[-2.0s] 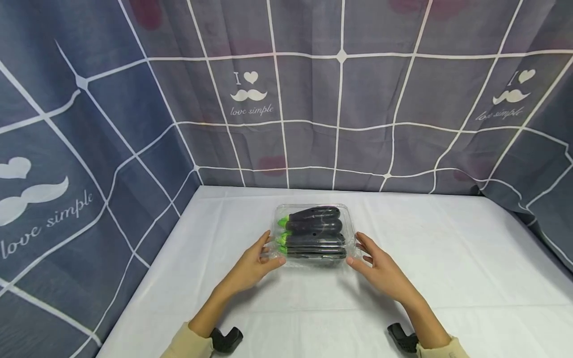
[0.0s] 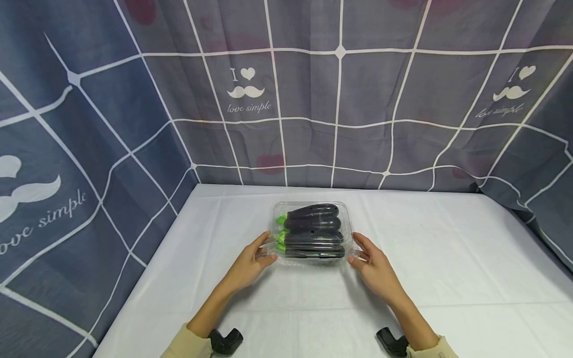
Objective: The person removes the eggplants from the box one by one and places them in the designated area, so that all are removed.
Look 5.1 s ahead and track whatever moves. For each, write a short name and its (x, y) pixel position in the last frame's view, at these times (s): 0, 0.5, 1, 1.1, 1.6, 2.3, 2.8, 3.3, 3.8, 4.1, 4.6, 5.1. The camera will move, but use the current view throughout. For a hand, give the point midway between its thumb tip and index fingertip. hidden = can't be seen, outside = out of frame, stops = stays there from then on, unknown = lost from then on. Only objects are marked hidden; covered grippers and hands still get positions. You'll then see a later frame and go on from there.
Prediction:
right hand: (350, 245) (357, 243) (354, 242) (352, 242) (351, 244) (354, 240) (347, 224) (331, 205) (314, 202) (308, 205) (301, 208) (304, 211)

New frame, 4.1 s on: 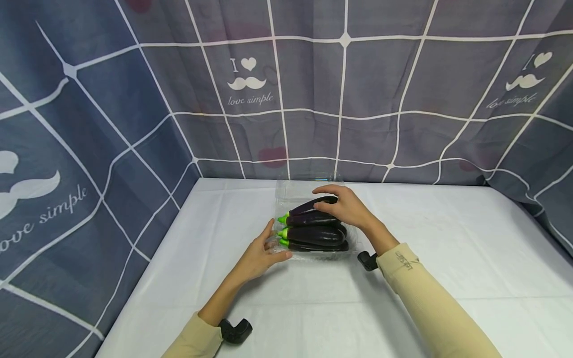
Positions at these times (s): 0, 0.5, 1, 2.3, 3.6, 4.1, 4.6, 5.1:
dark purple eggplant with green stem: (312, 205) (314, 204) (313, 207) (314, 208) (318, 195) (322, 194) (329, 193) (341, 196)
right hand: (311, 200) (305, 203) (307, 206) (312, 209) (315, 197) (318, 201) (324, 197) (333, 198)

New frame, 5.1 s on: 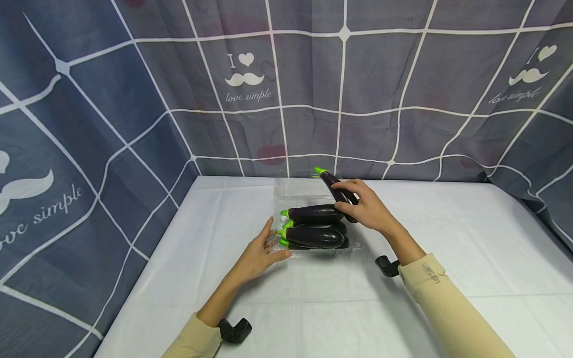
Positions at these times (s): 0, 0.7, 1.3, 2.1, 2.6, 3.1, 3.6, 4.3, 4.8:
dark purple eggplant with green stem: (340, 194) (358, 201) (373, 208) (378, 226) (378, 228) (375, 229) (376, 232) (362, 232) (362, 232)
right hand: (333, 196) (351, 199) (366, 206) (371, 221) stops

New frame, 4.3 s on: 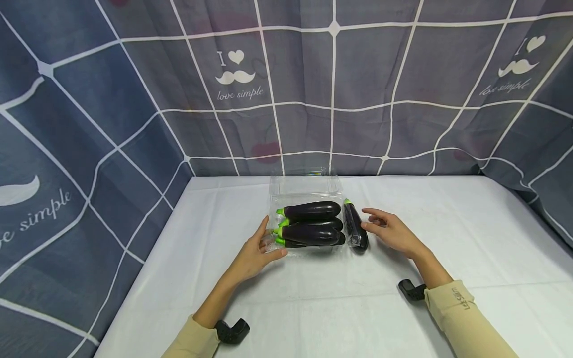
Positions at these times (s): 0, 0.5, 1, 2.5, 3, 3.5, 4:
right hand: (361, 219) (361, 219) (363, 215) (333, 209) (317, 203) (305, 203) (302, 208)

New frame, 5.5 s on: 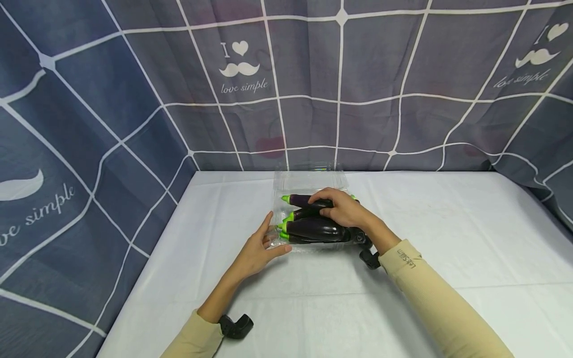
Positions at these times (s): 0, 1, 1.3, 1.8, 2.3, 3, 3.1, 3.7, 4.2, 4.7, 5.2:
dark purple eggplant with green stem: (313, 203) (320, 191) (330, 190) (345, 191) (358, 199) (379, 210) (380, 212) (380, 219) stops
right hand: (313, 208) (317, 199) (324, 197) (337, 195) (349, 199) (370, 206) (372, 208) (373, 217) stops

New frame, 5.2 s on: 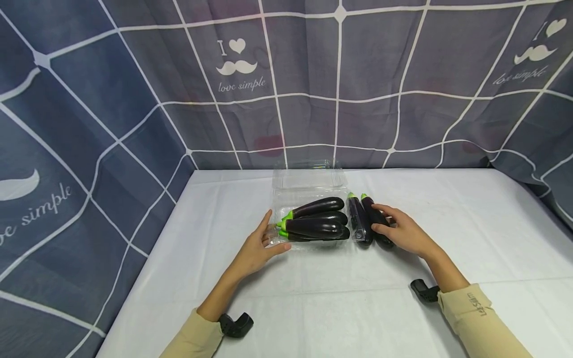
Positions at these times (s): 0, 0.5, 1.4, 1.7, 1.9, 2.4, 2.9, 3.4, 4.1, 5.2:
right hand: (372, 215) (372, 216) (379, 212) (374, 208) (369, 207) (361, 209) (344, 216) (329, 211) (303, 215) (299, 225)

